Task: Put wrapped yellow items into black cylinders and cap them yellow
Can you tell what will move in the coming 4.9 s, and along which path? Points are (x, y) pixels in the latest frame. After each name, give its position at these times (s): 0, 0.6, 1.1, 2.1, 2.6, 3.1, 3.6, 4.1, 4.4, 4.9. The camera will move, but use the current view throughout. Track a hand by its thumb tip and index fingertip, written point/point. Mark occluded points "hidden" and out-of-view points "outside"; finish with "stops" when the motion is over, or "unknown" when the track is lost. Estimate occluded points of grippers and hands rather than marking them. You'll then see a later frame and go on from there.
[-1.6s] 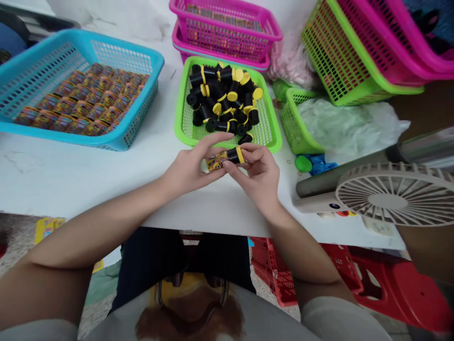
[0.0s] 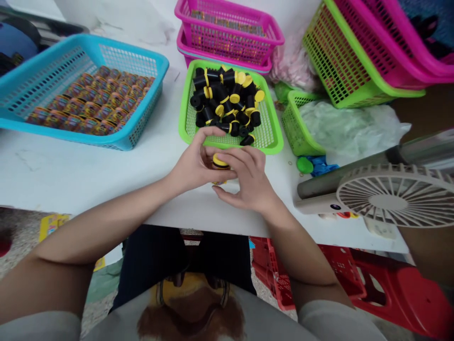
black cylinder with yellow cap: (220, 162) (216, 172) (216, 173) hidden hidden hidden hidden hidden hidden hidden
black cylinder with yellow cap: (247, 140) (247, 140) (247, 140) (247, 140) (247, 140) (243, 131) (255, 123) (265, 141) (253, 152) (244, 157)
yellow printed wrapper: hidden hidden hidden hidden hidden hidden (192, 167) (236, 173) (232, 170) (228, 167)
left hand: (238, 177)/(224, 139) (234, 189)/(228, 160) (233, 190)/(224, 157) (136, 64)/(125, 50) (132, 68)/(125, 77) unknown
right hand: (217, 182)/(217, 157) (215, 183)/(214, 170) (215, 186)/(211, 179) (232, 176)/(226, 182) (239, 166)/(233, 171) (240, 145)/(244, 134) (245, 137)/(256, 114) (259, 147)/(271, 134) (260, 149)/(265, 136) (254, 146)/(260, 162)

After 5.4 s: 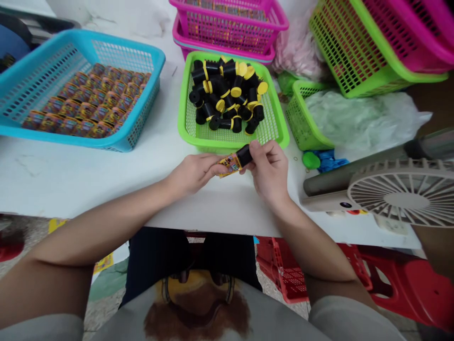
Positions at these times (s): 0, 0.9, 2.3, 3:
black cylinder with yellow cap: (245, 155) (232, 162) (215, 171) (214, 180)
yellow printed wrapper: (229, 165) (215, 168) (214, 175) hidden
left hand: (228, 169)/(231, 162) (226, 173)/(227, 160) (235, 182)/(237, 150) (237, 193)/(226, 146)
right hand: (254, 143)/(259, 159) (229, 171)/(242, 177) (214, 188)/(208, 166) (218, 190)/(208, 194)

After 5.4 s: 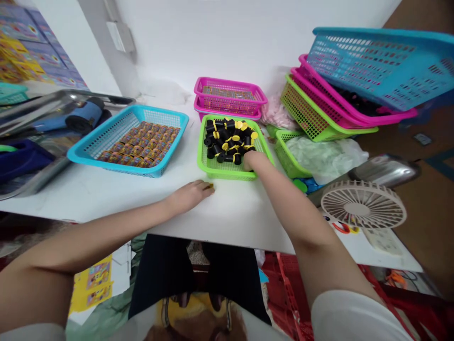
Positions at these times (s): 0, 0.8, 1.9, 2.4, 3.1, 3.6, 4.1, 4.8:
black cylinder with yellow cap: hidden (254, 166) (241, 180) (239, 177) (232, 187) (232, 191) (225, 183) (218, 195)
yellow printed wrapper: (210, 188) (223, 164) (228, 188) (228, 185) (221, 191) (223, 195) (220, 185) hidden
left hand: (205, 195)/(214, 193) (222, 171)/(221, 165) (227, 193)/(233, 171) (222, 191)/(233, 175) (230, 200)/(231, 168) (231, 202)/(231, 165) (233, 191)/(219, 158) (229, 206)/(224, 184)
right hand: (241, 170)/(240, 164) (252, 164)/(259, 161) (249, 173)/(256, 186) (242, 175)/(253, 184) (230, 191)/(245, 194) (238, 192)/(233, 179) (222, 198)/(222, 178) (221, 207)/(214, 195)

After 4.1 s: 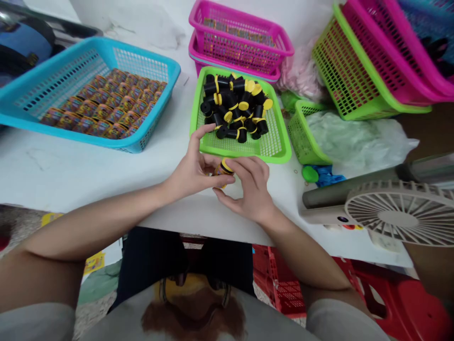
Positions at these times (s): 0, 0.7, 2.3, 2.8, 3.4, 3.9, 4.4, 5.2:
black cylinder with yellow cap: (225, 168) (214, 183) hidden hidden hidden hidden hidden hidden
black cylinder with yellow cap: hidden hidden hidden hidden hidden (247, 125) (266, 155) (247, 167)
yellow printed wrapper: hidden hidden hidden hidden (201, 170) (199, 170) (231, 173) (228, 185)
left hand: (235, 183)/(219, 132) (227, 200)/(223, 169) (127, 66)/(103, 59) (132, 55)/(128, 44) (197, 178)/(201, 180) (188, 176)/(201, 171) (247, 185)/(229, 171) (229, 188)/(229, 167)
right hand: (219, 186)/(221, 161) (217, 198)/(208, 184) (241, 165)/(239, 150) (235, 166)/(238, 150) (217, 141)/(216, 129) (233, 127)/(230, 120) (260, 159)/(267, 145) (254, 165)/(257, 166)

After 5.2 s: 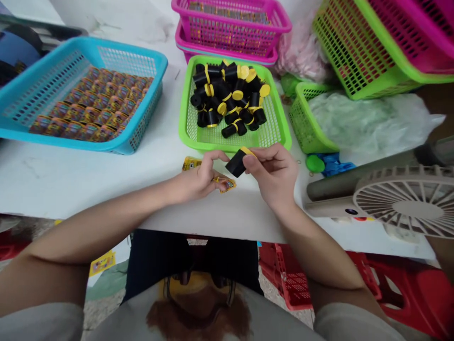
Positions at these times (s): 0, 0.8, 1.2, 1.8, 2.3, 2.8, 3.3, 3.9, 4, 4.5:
black cylinder with yellow cap: (239, 162) (247, 158) (242, 160) (234, 165) (228, 164) (220, 165) (207, 182) (206, 175) (208, 180) (209, 188)
yellow printed wrapper: (223, 182) (229, 173) (228, 173) (217, 172) (214, 170) (215, 172) hidden hidden hidden hidden
left hand: (225, 185)/(224, 163) (230, 180)/(226, 144) (229, 179)/(225, 134) (231, 183)/(222, 131) (227, 181)/(217, 145) (232, 181)/(203, 148) (230, 196)/(216, 168) (224, 185)/(206, 163) (228, 190)/(208, 163) (232, 208)/(223, 170)
right hand: (245, 159)/(251, 160) (260, 152)/(263, 161) (253, 155)/(258, 161) (231, 175)/(249, 177) (226, 174)/(240, 174) (216, 181)/(214, 161) (208, 197)/(201, 179) (212, 187)/(201, 183) (213, 189)/(200, 189) (218, 200)/(205, 203)

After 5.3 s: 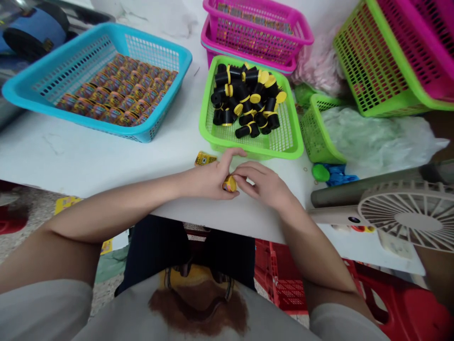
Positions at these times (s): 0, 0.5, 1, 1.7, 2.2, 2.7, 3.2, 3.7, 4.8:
black cylinder with yellow cap: (229, 184) (231, 187) (177, 55) hidden hidden hidden hidden hidden hidden
black cylinder with yellow cap: (243, 132) (243, 132) (243, 132) (243, 132) (244, 128) (243, 131) (268, 150) (275, 148) (255, 163)
yellow printed wrapper: hidden hidden hidden hidden (210, 162) (205, 158) (208, 176) (243, 176) (238, 170)
left hand: (233, 192)/(245, 158) (239, 202)/(244, 171) (189, 77)/(179, 46) (180, 71)/(175, 67) (205, 171)/(208, 169) (197, 171)/(211, 162) (210, 179)/(221, 164) (251, 183)/(252, 151) (250, 184)/(249, 132)
right hand: (235, 177)/(231, 179) (242, 176)/(236, 175) (254, 161)/(250, 161) (249, 164)/(242, 165) (240, 129)/(239, 123) (240, 138)/(237, 134) (269, 159)/(266, 150) (278, 153)/(282, 141) (254, 173)/(262, 166)

